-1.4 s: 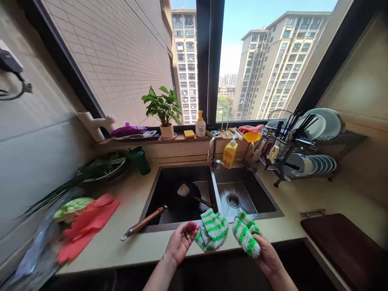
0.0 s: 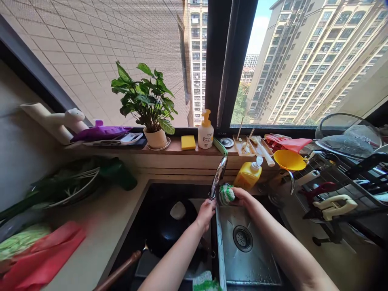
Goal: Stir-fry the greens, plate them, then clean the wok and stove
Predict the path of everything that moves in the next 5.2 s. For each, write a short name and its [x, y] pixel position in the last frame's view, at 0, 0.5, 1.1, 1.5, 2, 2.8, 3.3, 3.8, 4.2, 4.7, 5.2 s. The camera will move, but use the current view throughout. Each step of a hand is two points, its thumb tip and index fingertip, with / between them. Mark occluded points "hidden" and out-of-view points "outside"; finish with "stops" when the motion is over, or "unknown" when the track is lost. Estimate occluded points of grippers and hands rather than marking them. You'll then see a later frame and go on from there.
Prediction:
green and white striped cloth: [226, 194] [202, 213] [202, 215] [200, 213] [200, 219] [196, 217] [199, 221] [199, 223] [199, 225] [204, 224] [202, 227]
left hand: [216, 198]/[217, 201] [201, 210]/[198, 214] [200, 211]/[197, 214] [198, 210]/[195, 209] [198, 217]/[198, 213] [194, 205]/[196, 210] [197, 209]/[196, 214] [200, 210]/[204, 212] [198, 209]/[199, 214] [199, 207]/[203, 217] unknown
right hand: [225, 189]/[228, 190] [204, 209]/[206, 209] [203, 214]/[207, 212] [203, 206]/[201, 208] [200, 210]/[200, 210] [192, 223]/[192, 222] [202, 204]/[201, 212] [200, 210]/[198, 216] [206, 209]/[203, 208] [206, 206]/[206, 205] [205, 211]/[202, 214]

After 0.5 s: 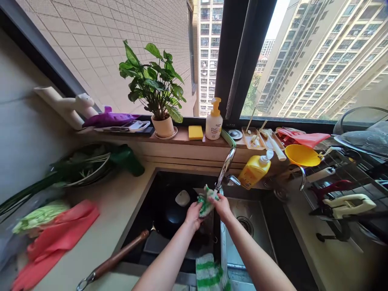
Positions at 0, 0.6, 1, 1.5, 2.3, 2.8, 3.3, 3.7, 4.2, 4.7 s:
green and white striped cloth: [207, 201] [206, 203] [205, 202] [205, 207] [201, 204] [204, 209] [204, 211] [204, 212] stops
left hand: [206, 199]/[203, 202] [205, 199]/[202, 202] [203, 198]/[201, 198] [203, 204]/[203, 201] [199, 194]/[201, 198] [202, 198]/[201, 202] stops
right hand: [209, 198]/[211, 198] [208, 202]/[211, 201] [208, 195]/[207, 197] [205, 198]/[205, 199] [198, 209]/[197, 209] [207, 194]/[206, 201] [206, 199]/[203, 204] [211, 198]/[208, 197] [211, 195]/[211, 194] [210, 200]/[207, 203]

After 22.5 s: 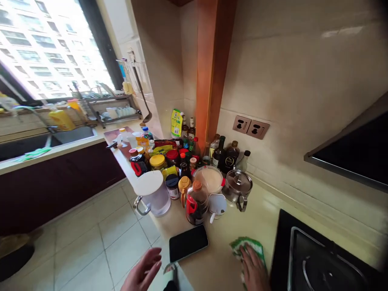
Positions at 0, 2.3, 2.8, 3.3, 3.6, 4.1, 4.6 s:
green and white striped cloth: [249, 255] [229, 206] stops
round plastic container with red clips: [209, 179] [210, 177] [207, 181] [207, 178] [207, 177] [207, 176] [208, 170]
left hand: [163, 252]/[165, 243] [200, 179]/[200, 173] unknown
right hand: [244, 260]/[238, 247] [220, 162]/[219, 165] [215, 165]/[216, 168] [216, 165]/[216, 167] [215, 165]/[216, 166] [212, 165]/[212, 165] [257, 195]/[257, 198]

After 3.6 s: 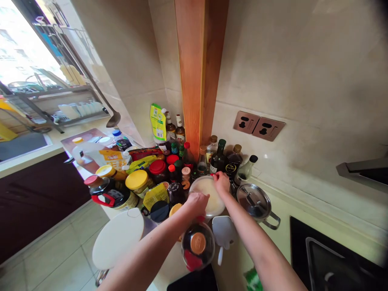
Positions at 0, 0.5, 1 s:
left hand: [202, 214]/[207, 199] [202, 215]/[206, 198] [201, 198]/[203, 190]
right hand: [215, 175]/[215, 175] [211, 175]/[210, 175] [272, 216]/[271, 217]

